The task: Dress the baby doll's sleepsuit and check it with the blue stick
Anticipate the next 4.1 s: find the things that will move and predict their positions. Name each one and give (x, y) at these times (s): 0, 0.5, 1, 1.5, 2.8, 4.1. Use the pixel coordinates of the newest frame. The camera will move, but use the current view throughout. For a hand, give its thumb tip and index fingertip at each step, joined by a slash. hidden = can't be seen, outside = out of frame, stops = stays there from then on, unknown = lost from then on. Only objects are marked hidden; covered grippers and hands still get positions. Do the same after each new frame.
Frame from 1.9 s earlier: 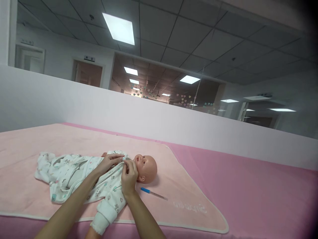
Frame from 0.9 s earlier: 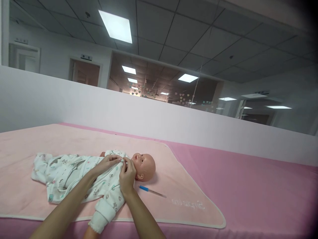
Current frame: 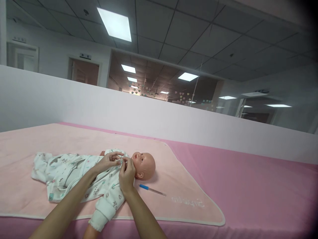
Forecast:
left hand: (121, 162)/(123, 155) (122, 163)/(124, 156) (120, 160)/(124, 154) (117, 158)/(123, 153) (112, 166)/(114, 163) (107, 172)/(114, 164)
right hand: (125, 161)/(121, 159) (126, 161)/(124, 161) (121, 162)/(119, 160) (114, 169)/(112, 161) (114, 164)/(113, 164) (115, 166)/(114, 165)

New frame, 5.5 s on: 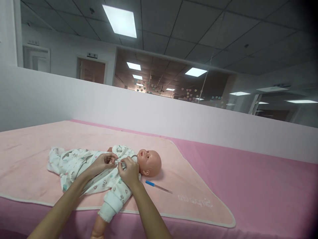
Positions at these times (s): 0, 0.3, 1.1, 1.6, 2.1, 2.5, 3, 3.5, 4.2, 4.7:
left hand: (117, 165)/(118, 159) (118, 163)/(119, 158) (114, 166)/(119, 158) (115, 160)/(120, 157) stops
right hand: (121, 162)/(121, 163) (121, 162)/(120, 163) (119, 162)/(118, 163) (117, 165)/(119, 158) (117, 163)/(119, 158) (118, 162)/(120, 159) (133, 176)/(128, 170) (170, 193)/(166, 192) (171, 191)/(168, 194) (166, 174)/(171, 191)

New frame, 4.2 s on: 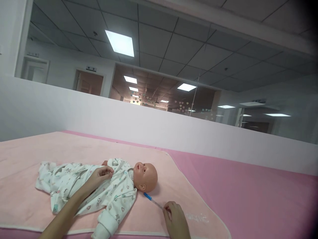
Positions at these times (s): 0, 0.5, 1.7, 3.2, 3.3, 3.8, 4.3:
blue-tipped thermometer stick: (156, 203) (151, 201) (167, 133) (150, 199) (150, 200) (149, 199) (153, 197)
left hand: (113, 173)/(113, 173) (113, 173)/(113, 173) (113, 174)/(113, 173) (126, 171)/(125, 174) (126, 173)/(126, 174) (125, 174)/(124, 175) (123, 170)/(123, 172)
right hand: (167, 207)/(164, 210) (162, 187)/(167, 205) (166, 136)/(170, 144) (162, 195)/(162, 198) (161, 195)/(162, 199) (162, 197)/(161, 199) (132, 175)/(131, 181)

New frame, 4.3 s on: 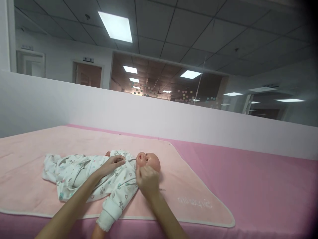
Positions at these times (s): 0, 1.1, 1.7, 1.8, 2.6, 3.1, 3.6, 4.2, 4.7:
left hand: (126, 161)/(126, 163) (124, 160)/(125, 164) (124, 161)/(127, 158) (124, 160)/(126, 159) (124, 161)/(125, 162) (112, 166)/(122, 161) (113, 170)/(118, 166) (116, 166)/(118, 159) (114, 166)/(112, 163)
right hand: (135, 165)/(134, 171) (125, 163)/(122, 160) (127, 162)/(123, 157) (127, 162)/(122, 157) (129, 164)/(122, 158) (119, 170)/(114, 166) (122, 167)/(118, 166) (114, 169)/(114, 165) (113, 168)/(116, 167)

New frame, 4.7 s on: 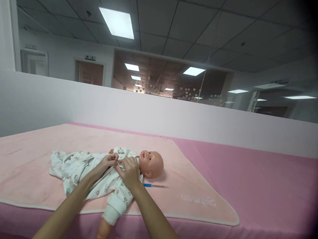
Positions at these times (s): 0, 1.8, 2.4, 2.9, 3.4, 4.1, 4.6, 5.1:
blue-tipped thermometer stick: (156, 186) (127, 153) (127, 154) (128, 154) hidden hidden hidden hidden
right hand: (116, 165)/(119, 164) (139, 154)/(135, 156) (131, 158)/(127, 159) (129, 159)/(126, 159) (129, 158)/(126, 159) (132, 156)/(128, 155) (130, 161)/(127, 162) (129, 158)/(127, 160)

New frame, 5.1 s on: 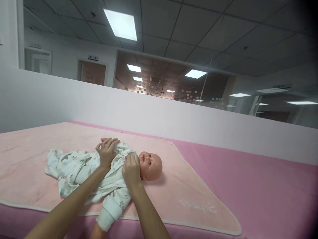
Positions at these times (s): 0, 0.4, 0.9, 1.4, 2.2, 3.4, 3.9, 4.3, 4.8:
left hand: (116, 146)/(119, 140) (116, 145)/(119, 139) (118, 148)/(120, 142) (119, 153)/(121, 150) (122, 152)/(119, 154) (122, 150)/(121, 154) (115, 148)/(115, 154) (107, 147)/(109, 145) (109, 146)/(111, 150)
right hand: (128, 159)/(125, 161) (125, 159)/(122, 160) (131, 161)/(125, 151) (129, 160)/(125, 157) (141, 153)/(138, 153) (150, 148)/(147, 153) (156, 150)/(152, 153) (158, 151)/(150, 153) (159, 154)/(154, 154)

